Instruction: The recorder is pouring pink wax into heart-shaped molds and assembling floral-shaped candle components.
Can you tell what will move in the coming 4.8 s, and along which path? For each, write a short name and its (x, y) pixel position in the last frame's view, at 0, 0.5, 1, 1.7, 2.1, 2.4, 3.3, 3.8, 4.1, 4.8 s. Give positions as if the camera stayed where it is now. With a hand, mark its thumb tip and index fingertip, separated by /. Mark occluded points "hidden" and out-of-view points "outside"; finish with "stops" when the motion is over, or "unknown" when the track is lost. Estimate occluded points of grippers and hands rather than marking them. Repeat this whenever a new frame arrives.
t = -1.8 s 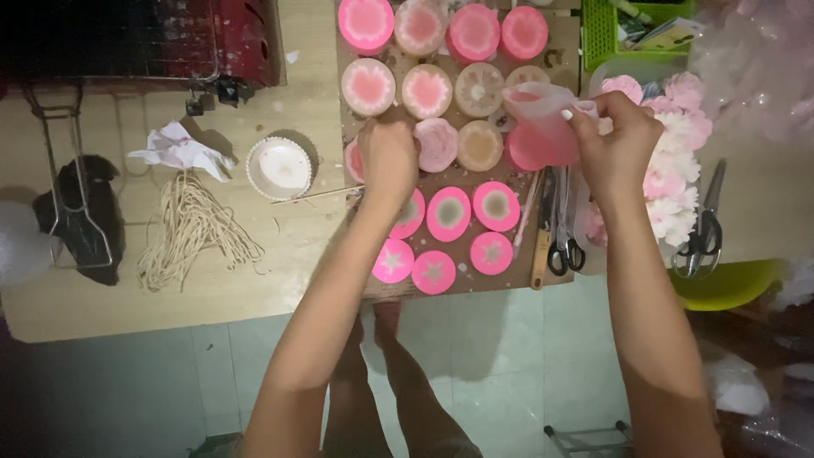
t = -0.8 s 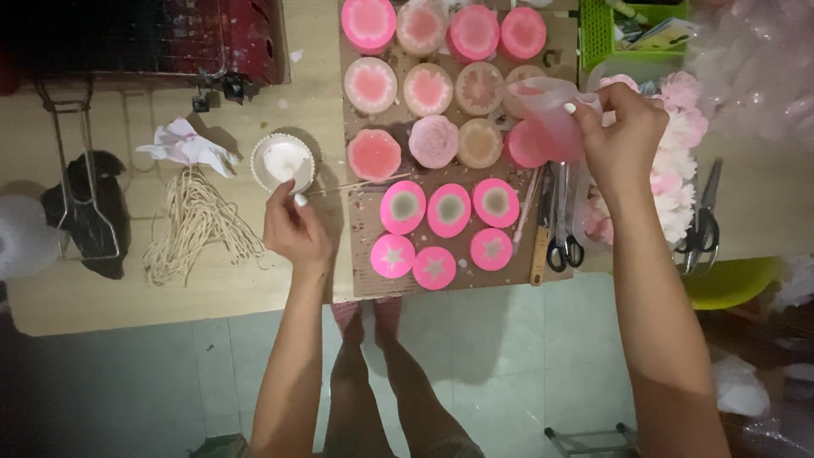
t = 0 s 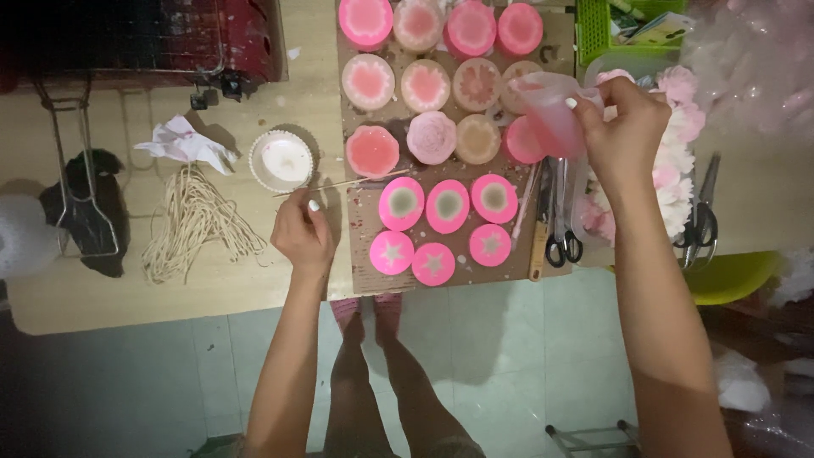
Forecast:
translucent plastic measuring jug: (556, 113) (556, 111) (580, 106) (602, 122) (602, 123) (607, 125) (612, 126) (610, 123) (610, 119) (611, 106)
right hand: (580, 106)/(599, 103) (579, 100)/(597, 102) (615, 101)/(632, 111) (629, 113)/(647, 121) (631, 115)/(649, 126) (633, 118)/(652, 127) (645, 123)/(658, 128) (642, 122)/(655, 127) (643, 121)/(657, 126) (648, 111)/(669, 118)

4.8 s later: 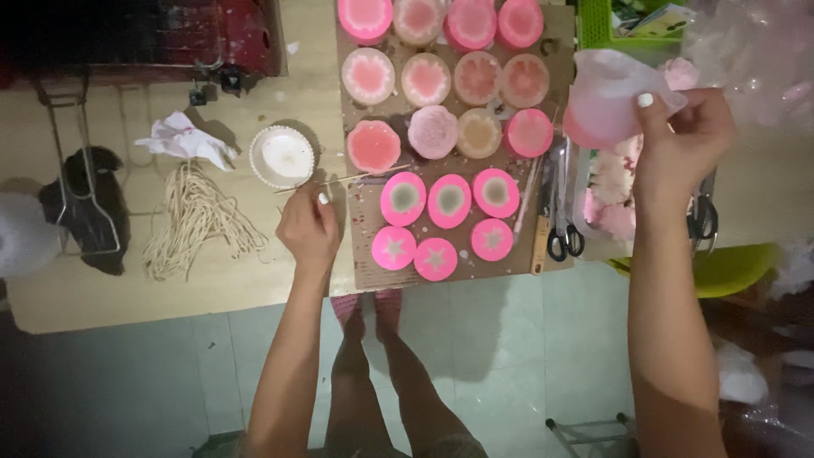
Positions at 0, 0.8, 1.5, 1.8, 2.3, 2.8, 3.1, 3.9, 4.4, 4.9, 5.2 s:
translucent plastic measuring jug: (608, 99) (509, 136) (513, 135) (516, 130) (515, 127) (516, 125) (523, 127) (523, 144) (504, 137) stops
left hand: (321, 197)/(316, 186) (321, 198)/(317, 185) (321, 195)/(317, 184) (321, 194)/(316, 186) (321, 194)/(317, 185) (320, 192)/(316, 184) (320, 193)/(317, 183) (347, 214)/(340, 202) (338, 234)/(336, 221) (329, 232)/(327, 217) (332, 231)/(330, 217)
right hand: (645, 104)/(666, 111) (539, 136)/(553, 133) (545, 131)/(548, 123) (552, 129)/(552, 118) (550, 127)/(553, 115) (552, 126)/(558, 112) (554, 118)/(570, 114) (548, 138)/(567, 137) (533, 129)/(539, 128) (530, 127)/(537, 122) (528, 125)/(536, 119)

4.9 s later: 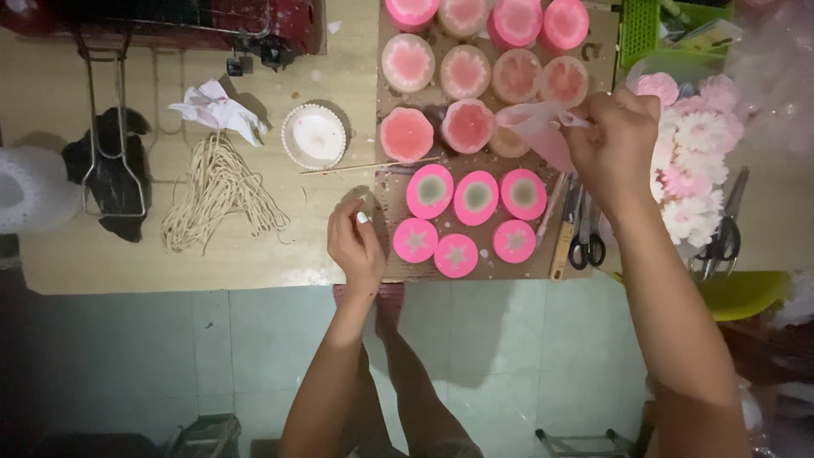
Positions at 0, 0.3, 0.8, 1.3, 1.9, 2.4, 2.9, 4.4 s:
translucent plastic measuring jug: (543, 134) (543, 133) (568, 114) (519, 127) (470, 134) (466, 133) (523, 104) (631, 237)
right hand: (574, 130)/(583, 125) (572, 128)/(583, 122) (606, 100)/(630, 108) (548, 118)/(571, 115) (497, 128)/(510, 124) (497, 125)/(504, 121) (575, 82)/(601, 90) (683, 237)/(701, 251)

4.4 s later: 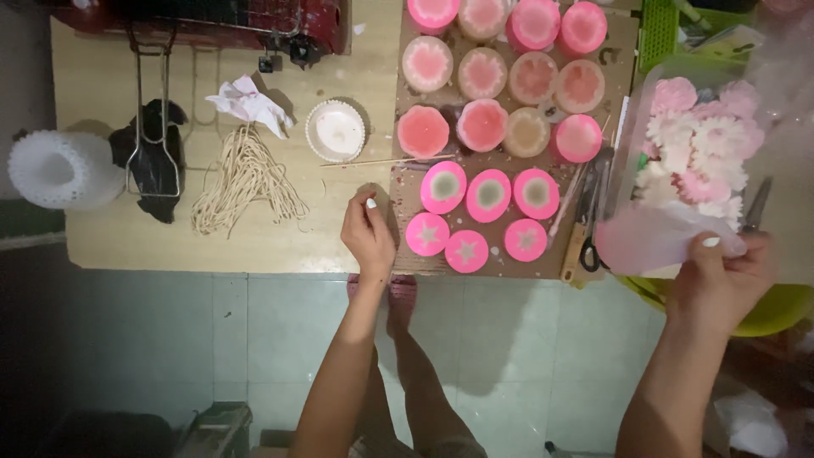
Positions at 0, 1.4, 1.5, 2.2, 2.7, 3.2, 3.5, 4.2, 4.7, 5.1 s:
translucent plastic measuring jug: (649, 237) (644, 238) (643, 241) (656, 254) (657, 255) (655, 256) (652, 255) (652, 260) stops
left hand: (368, 202)/(371, 193) (392, 202)/(379, 188) (422, 176)/(406, 146) (446, 147)/(445, 119) (441, 144)/(444, 123) (441, 143)/(443, 121) (450, 142)/(449, 117) (452, 129)/(452, 106) (447, 127)/(451, 83) (449, 128)/(451, 80)
right hand: (703, 237)/(722, 253) (699, 238)/(716, 258) (697, 240)/(716, 255) (706, 259)/(727, 276) (705, 261)/(724, 279) (703, 261)/(723, 278) (700, 260)/(722, 272) (698, 266)/(718, 283) stops

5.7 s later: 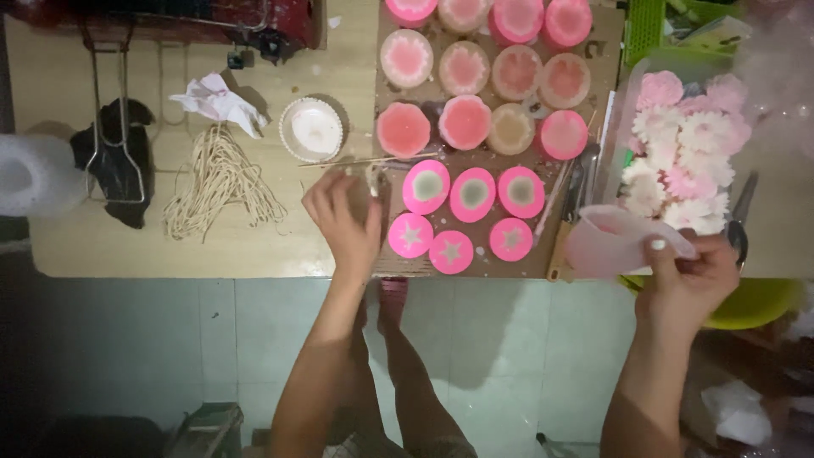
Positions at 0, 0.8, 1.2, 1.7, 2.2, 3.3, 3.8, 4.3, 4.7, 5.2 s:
translucent plastic measuring jug: (613, 242) (474, 138) (465, 125) (532, 117) (673, 144) (621, 96) (588, 91) (617, 91) (652, 108) (646, 114)
left hand: (378, 199)/(357, 178) (362, 201)/(349, 185) stops
right hand: (656, 239)/(678, 254) (502, 125)/(515, 125) (495, 115)/(501, 109) (580, 111)/(602, 119) (732, 148)/(763, 144) (657, 87)/(672, 84) (622, 78)/(638, 74) (658, 76)/(682, 77) (695, 98)/(713, 102) (679, 100)/(698, 101)

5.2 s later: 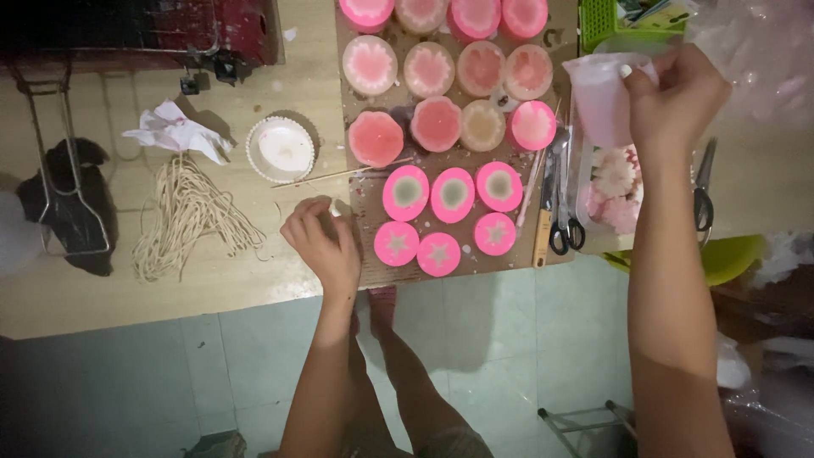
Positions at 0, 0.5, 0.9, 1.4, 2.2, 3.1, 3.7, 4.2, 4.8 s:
translucent plastic measuring jug: (607, 99) (616, 86) (568, 109) (501, 123) (533, 115) (529, 145) (537, 233) (540, 242) (526, 225)
left hand: (338, 217)/(328, 203) (336, 217)/(325, 201) (336, 216)/(326, 201) (338, 214)/(326, 200) (336, 215)/(325, 202) (338, 219)/(327, 205) (359, 195)/(338, 179) (394, 185)/(372, 158) (378, 224)/(346, 202)
right hand: (635, 83)/(653, 83) (655, 79)/(682, 91) (604, 96)/(629, 103) (532, 112)/(542, 108) (568, 95)/(595, 100) (577, 131)/(600, 142) (573, 225)/(594, 245) (570, 236)/(593, 245) (560, 218)/(583, 226)

